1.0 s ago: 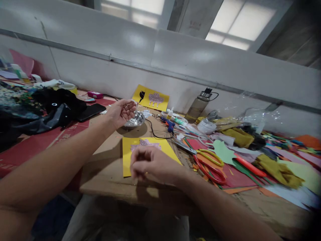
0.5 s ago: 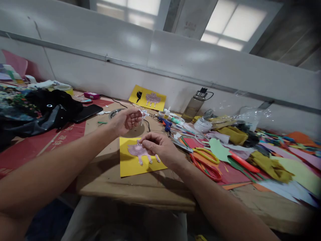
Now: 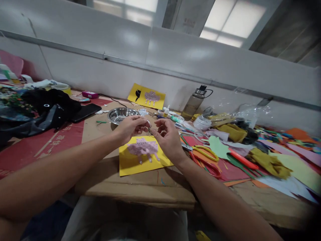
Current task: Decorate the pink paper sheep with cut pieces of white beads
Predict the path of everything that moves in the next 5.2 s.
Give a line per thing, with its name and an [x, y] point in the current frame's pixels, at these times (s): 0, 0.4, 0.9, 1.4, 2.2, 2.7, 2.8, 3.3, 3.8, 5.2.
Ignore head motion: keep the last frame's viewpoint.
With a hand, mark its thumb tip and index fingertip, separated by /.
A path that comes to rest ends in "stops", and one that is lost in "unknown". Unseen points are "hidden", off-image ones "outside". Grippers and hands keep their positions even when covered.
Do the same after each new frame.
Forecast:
large scissors with red and yellow handles: [197, 153] [197, 153] [197, 153] [197, 153] [197, 153] [197, 153] [197, 153] [199, 154] [201, 153] [166, 139]
string of white beads: [149, 129] [151, 130] [153, 130] [152, 132] [151, 130] [145, 127] [145, 126] [144, 125] [142, 123] [142, 133]
left hand: [149, 121]/[148, 124] [153, 127]/[151, 130] [155, 130]/[154, 127] [157, 129]/[155, 126] [154, 128]/[154, 126] [150, 123]/[149, 124] [149, 122]/[148, 124] [148, 120]/[146, 121] [146, 117]/[143, 118] [145, 133]/[147, 132]
right hand: [151, 129]/[155, 125] [151, 130]/[153, 131] [155, 126]/[157, 126] [154, 126]/[156, 126] [155, 128]/[152, 125] [188, 138]/[187, 133] [196, 147]/[195, 141] [198, 160]/[193, 149] [198, 159]/[193, 142] [158, 152]/[158, 136]

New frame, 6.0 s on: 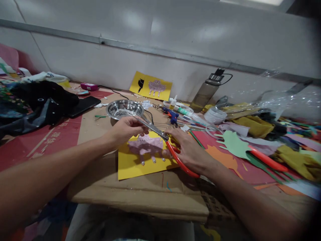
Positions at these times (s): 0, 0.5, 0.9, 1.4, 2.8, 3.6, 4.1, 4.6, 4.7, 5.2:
large scissors with red and yellow handles: [170, 143] [170, 144] [171, 144] [171, 144] [174, 138] [206, 159] stops
right hand: [163, 151]/[162, 135] [162, 152]/[162, 136] [162, 152]/[162, 136] [162, 151]/[162, 138] [169, 145]/[171, 131] [206, 162]/[202, 151] [188, 141]/[182, 140] [185, 140]/[179, 145] [185, 141]/[177, 145] [187, 141]/[181, 140]

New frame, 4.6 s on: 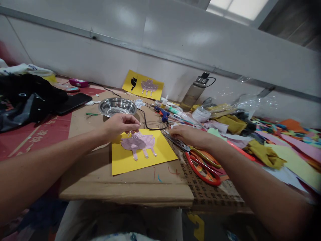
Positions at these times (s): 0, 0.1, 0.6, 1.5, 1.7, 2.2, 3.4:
right hand: [174, 137]/[170, 142] [175, 138]/[168, 142] [176, 137]/[171, 137] [176, 138]/[171, 141] [176, 139]/[173, 140] [178, 138]/[175, 138] [178, 135]/[178, 137]

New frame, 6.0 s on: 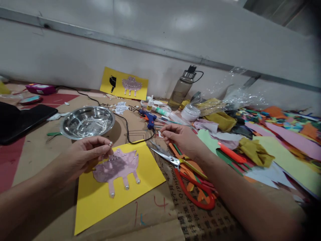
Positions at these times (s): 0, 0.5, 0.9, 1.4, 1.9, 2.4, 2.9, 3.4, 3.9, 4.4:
string of white beads: [110, 150] [109, 153] [113, 161] [105, 159] [109, 151] [109, 149] [106, 148] [102, 142] [104, 151] [106, 152]
small cut piece of white beads: [160, 134] [109, 124] hidden hidden hidden hidden hidden hidden hidden hidden
left hand: [112, 147]/[110, 147] [112, 154]/[110, 149] [116, 166]/[112, 158] [108, 155]/[107, 149] [112, 156]/[110, 150] [111, 155]/[110, 143] [107, 151]/[104, 149] [102, 144]/[104, 144] [107, 146]/[106, 151] [108, 146]/[106, 149]
right hand: [161, 132]/[160, 133] [111, 124]/[108, 127] [97, 129]/[90, 132] [100, 126]/[94, 128] [112, 149]/[108, 149] [111, 151]/[112, 153] [102, 147]/[108, 151] [111, 143]/[104, 144] [161, 163]/[158, 152] [191, 179]/[179, 161]

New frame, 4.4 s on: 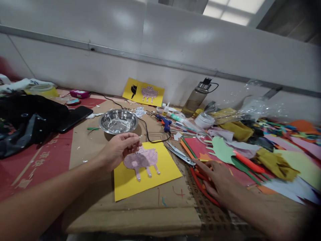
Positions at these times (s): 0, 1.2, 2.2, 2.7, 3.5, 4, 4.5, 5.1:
large scissors with red and yellow handles: [198, 170] [161, 149] [160, 150] [160, 150] [194, 158] [191, 159] stops
string of white beads: [138, 143] [136, 141] [139, 143] [137, 143] [142, 148] [142, 147] [139, 145] [137, 144]
left hand: [141, 138]/[138, 141] [143, 136]/[139, 137] [147, 139]/[143, 142] [145, 141]/[143, 141] [145, 145]/[141, 147] [144, 143]/[140, 146] [142, 139]/[138, 142] [141, 138]/[137, 141]
right hand: [206, 179]/[194, 162] [151, 160]/[152, 143] [150, 165]/[150, 148] [152, 164]/[151, 149] [188, 165]/[185, 152] [183, 148]/[177, 147] [178, 148]/[173, 147] [156, 154]/[154, 156]

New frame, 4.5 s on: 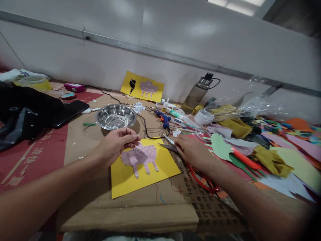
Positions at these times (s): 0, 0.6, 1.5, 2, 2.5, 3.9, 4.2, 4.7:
large scissors with red and yellow handles: [190, 159] [190, 159] [190, 159] [190, 159] [190, 159] [190, 159] [192, 158] [206, 156]
string of white beads: [137, 141] [135, 140] [136, 141] [136, 141] [136, 141] [134, 138] [132, 131] [131, 131]
left hand: [140, 136]/[137, 138] [139, 135]/[135, 137] [139, 136]/[136, 137] [139, 136]/[136, 137] [139, 136]/[136, 138] [137, 133]/[135, 136] [135, 129]/[133, 131] [134, 127]/[132, 129]
right hand: [177, 145]/[172, 143] [155, 151]/[152, 153] [154, 151]/[152, 153] [154, 154]/[152, 158] [156, 151]/[155, 153] [185, 147]/[182, 146] [195, 165]/[190, 152] [199, 158]/[195, 140]

